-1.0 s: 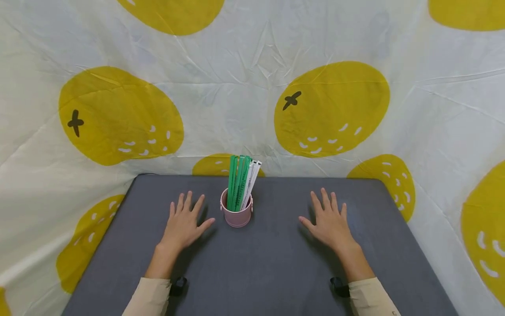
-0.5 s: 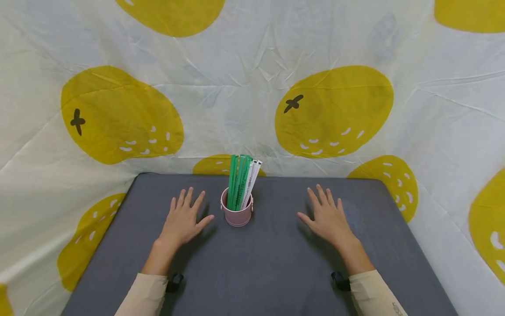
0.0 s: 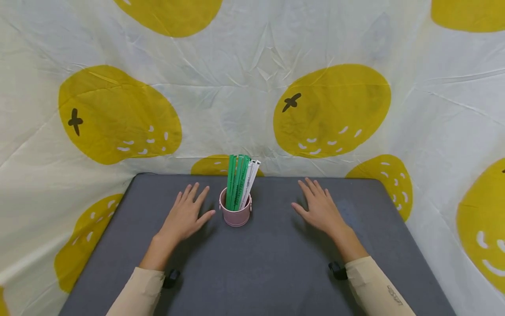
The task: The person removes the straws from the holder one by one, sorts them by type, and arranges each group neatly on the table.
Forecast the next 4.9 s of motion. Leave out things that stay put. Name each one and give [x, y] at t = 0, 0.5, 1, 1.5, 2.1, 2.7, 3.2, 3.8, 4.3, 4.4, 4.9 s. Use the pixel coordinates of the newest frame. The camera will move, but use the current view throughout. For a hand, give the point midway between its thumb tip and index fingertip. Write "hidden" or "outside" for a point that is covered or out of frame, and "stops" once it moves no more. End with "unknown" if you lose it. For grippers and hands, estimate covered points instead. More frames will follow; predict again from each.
white paper-wrapped straw: [250, 186] [250, 186] [250, 186] [250, 186] [250, 186] [250, 185] [250, 184] [252, 180] [258, 170] [260, 168] [279, 153]
left hand: [215, 200] [223, 196] [228, 193] stops
right hand: [302, 193] [290, 187] [283, 180] [274, 177] [261, 175] [258, 175] [257, 174] [261, 168] [269, 153] [272, 150] [292, 136]

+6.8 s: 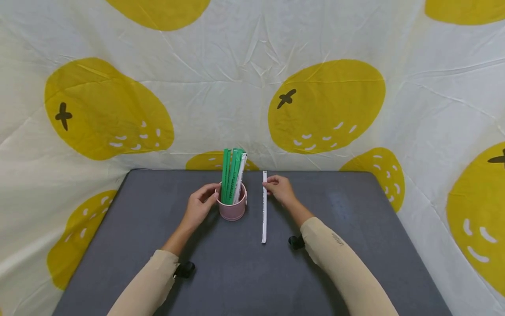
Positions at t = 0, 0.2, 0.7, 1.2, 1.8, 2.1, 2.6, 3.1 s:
white paper-wrapped straw: [264, 207] [264, 210] [261, 213] [259, 217] stops
right hand: [269, 184] [268, 188] [265, 191] [264, 195] stops

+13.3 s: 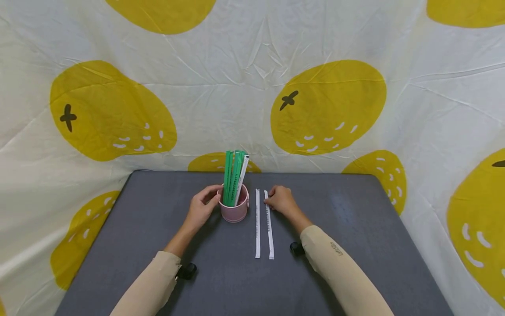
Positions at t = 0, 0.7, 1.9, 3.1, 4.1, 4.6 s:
white paper-wrapped straw: [241, 181] [241, 181] [241, 181] [241, 179] [243, 178] [247, 170]
right hand: [272, 200] [273, 200] [260, 172] [249, 164] [251, 161] [255, 151]

